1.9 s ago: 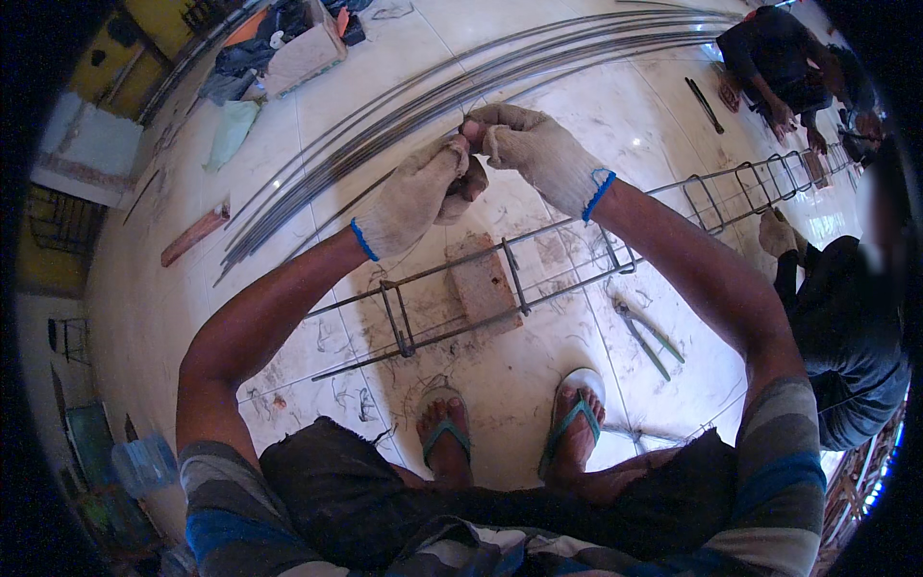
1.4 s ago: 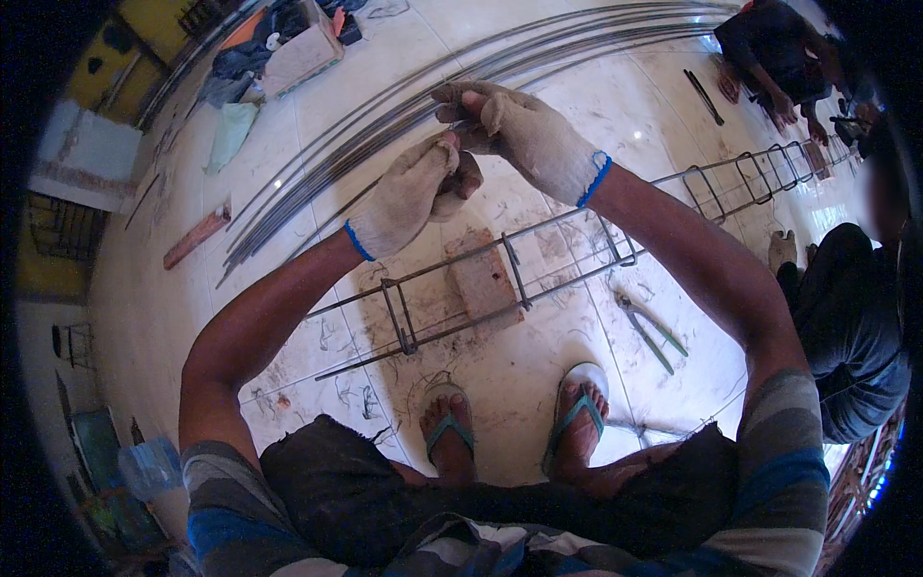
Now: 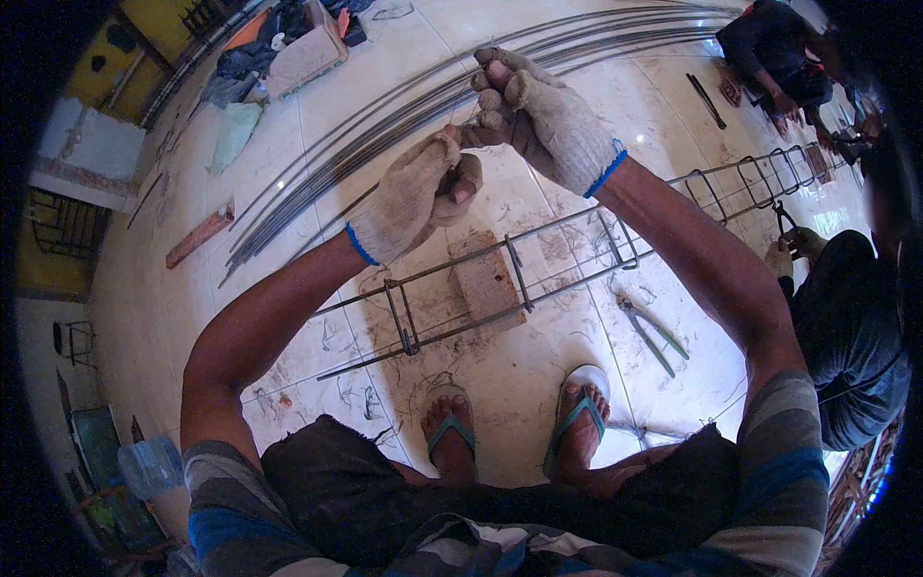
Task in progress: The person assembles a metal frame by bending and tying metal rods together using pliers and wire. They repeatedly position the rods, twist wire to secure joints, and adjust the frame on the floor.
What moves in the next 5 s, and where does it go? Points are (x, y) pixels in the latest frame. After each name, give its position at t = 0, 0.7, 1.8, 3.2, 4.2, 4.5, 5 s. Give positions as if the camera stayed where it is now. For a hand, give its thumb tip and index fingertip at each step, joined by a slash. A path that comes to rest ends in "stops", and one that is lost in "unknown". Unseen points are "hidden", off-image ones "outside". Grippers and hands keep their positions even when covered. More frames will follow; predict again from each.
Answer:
thin tie wire: (464, 123) (504, 113) (516, 131) (480, 168) (481, 205) (476, 217) (481, 222)
left hand: (448, 129)/(491, 148) (418, 145)/(466, 171) (368, 171)/(384, 170) (499, 217)/(502, 237) (480, 199)/(467, 222) (464, 221)/(475, 233) (458, 230)/(472, 240)
right hand: (508, 70)/(476, 59) (602, 35)/(586, 36) (666, 75)/(664, 79) (485, 125)/(480, 139) (502, 217)/(469, 180) (511, 232)/(483, 202) (528, 222)/(499, 203)

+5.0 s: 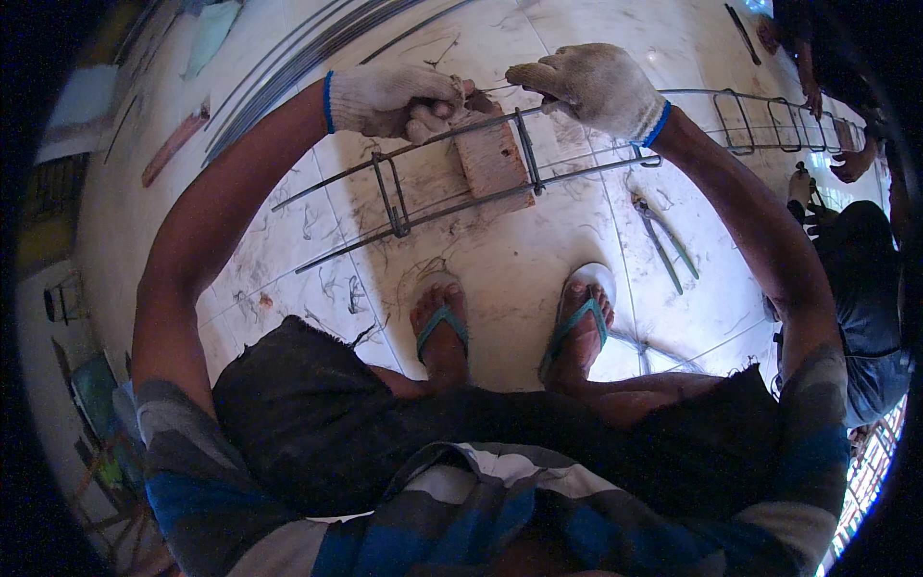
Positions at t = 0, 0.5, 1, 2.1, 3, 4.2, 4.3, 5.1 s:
thin tie wire: (490, 88) (486, 116) (511, 66) (519, 6) (511, 117) (517, 110) (517, 110) (522, 98)
left hand: (464, 93)/(478, 109) (458, 111)/(468, 118) (467, 89)/(478, 93) outside (482, 84)/(481, 90) (516, 95)/(520, 88) (512, 96)/(517, 89) (517, 101)/(517, 80)
right hand: (546, 95)/(513, 70) (535, 146)/(499, 116) (556, 74)/(531, 64) (560, 39)/(536, 23) (555, 158)/(553, 146) (533, 146)/(542, 140) (535, 143)/(542, 138) (540, 119)/(542, 105)

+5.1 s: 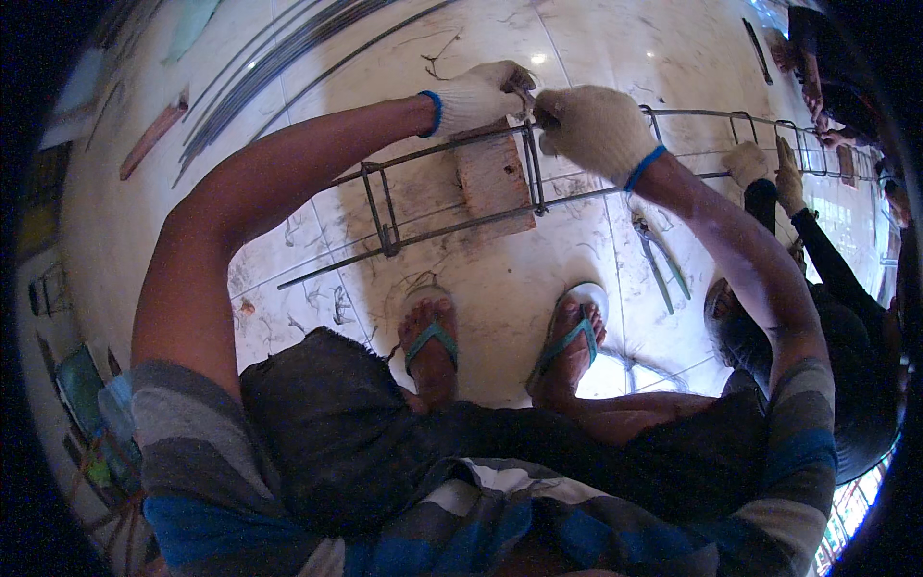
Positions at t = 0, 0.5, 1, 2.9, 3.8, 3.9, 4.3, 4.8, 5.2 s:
thin tie wire: (529, 107) (527, 112) (521, 124) (529, 128) (513, 87) (517, 95) (514, 95) (516, 103) (516, 111)
left hand: (523, 110)/(524, 84) (508, 133)/(522, 93) (508, 135)/(517, 97) (511, 119)/(529, 94) (520, 95)/(529, 100) (522, 104)/(525, 105) (518, 103)/(525, 106) (514, 99)/(512, 105) (524, 105)/(523, 107)
right hand: (549, 134)/(552, 118) (555, 113)/(554, 111) (535, 117)/(545, 123) (568, 156)/(560, 140) (524, 72)/(526, 67) (524, 75)/(526, 68) (521, 78)/(514, 77) (532, 95)/(525, 101) (530, 116)/(512, 92)

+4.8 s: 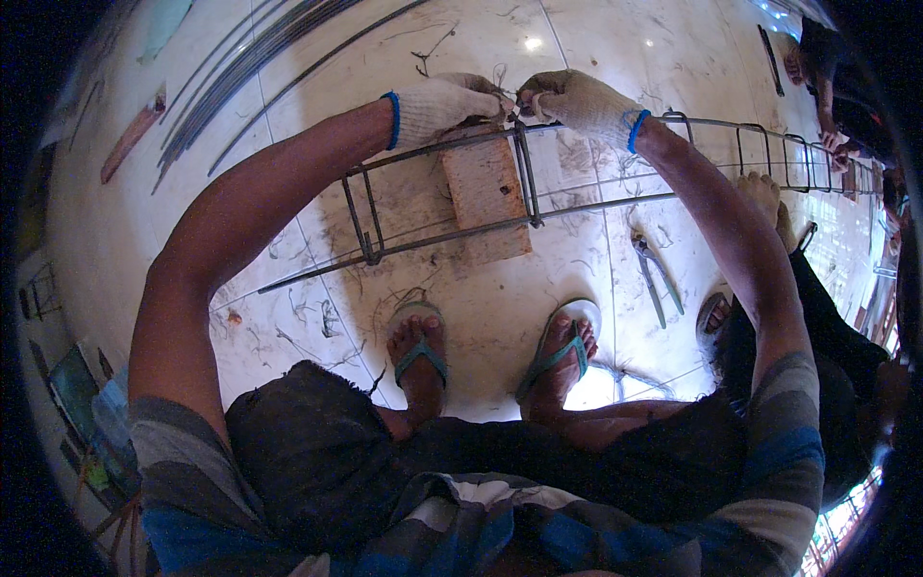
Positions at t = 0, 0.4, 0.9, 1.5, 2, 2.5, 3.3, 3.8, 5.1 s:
green-handled pliers: (653, 273) (653, 273) (653, 273) (653, 273) (653, 273) (653, 273) (645, 289) (592, 191) (587, 35)
left hand: (510, 104)/(508, 109) (521, 109)/(519, 109) (523, 108)/(503, 111) (498, 116)/(494, 117) (495, 94)/(486, 99) (509, 121)/(495, 110) (520, 115)/(527, 107) (485, 76)/(494, 106) (496, 128)/(507, 95)
right hand: (530, 100)/(522, 105) (528, 126)/(508, 99) (513, 89)/(506, 88) (545, 105)/(548, 102) (535, 102)/(541, 88) (622, 272)/(638, 250) (641, 315)/(640, 297) (606, 251)/(600, 186) outside

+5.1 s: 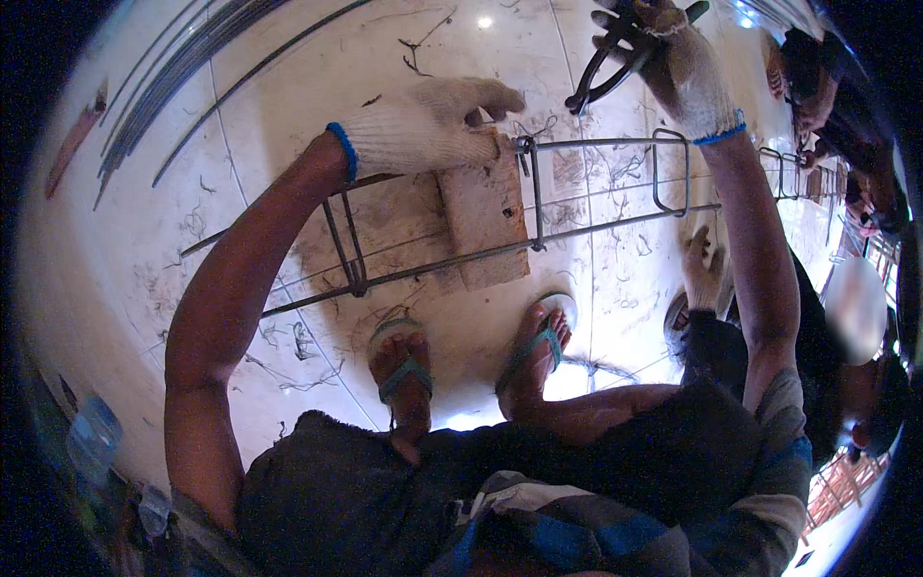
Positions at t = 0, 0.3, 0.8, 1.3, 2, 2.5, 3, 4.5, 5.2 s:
green-handled pliers: (620, 55) (598, 65) (576, 76) (560, 81) (565, 80) (539, 72) (520, 74) (618, 180) (578, 111)
left hand: (503, 142)/(512, 101) (514, 130)/(533, 116) (503, 126)/(512, 100) (501, 154)/(510, 126) (514, 154)/(502, 128) (514, 158)/(507, 131) (516, 155)/(506, 126) (511, 156)/(507, 133) (526, 95)/(538, 57)
right hand: (656, 4)/outside (639, 16)/outside (650, 25)/outside outside outside outside outside/(488, 8) (659, 143)/(631, 72) outside/(518, 7)

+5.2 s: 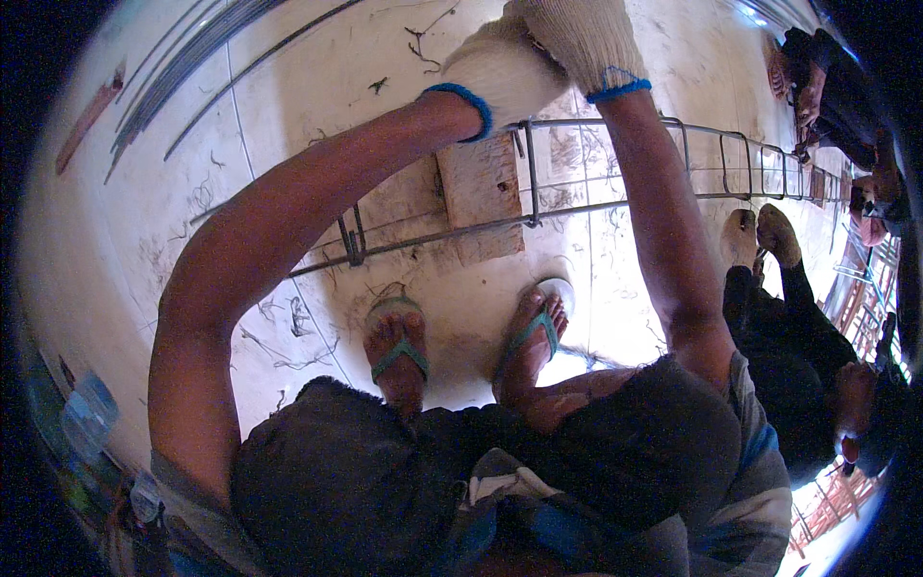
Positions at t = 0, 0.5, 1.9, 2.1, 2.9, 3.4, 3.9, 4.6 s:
green-handled pliers: (565, 72) (550, 60) (567, 52) (569, 53) (567, 50) (555, 55) (595, 82) (572, 62)
left hand: (528, 82)/(540, 47) (574, 60)/(584, 55) (495, 133)/(514, 115) (494, 135)/(506, 120) (495, 136)/(516, 118) (496, 136)/(514, 121) (502, 135)/(517, 121) (510, 113)/(514, 70)
right hand: outside outside outside outside outside outside (713, 33)/(666, 3) outside/(637, 6)

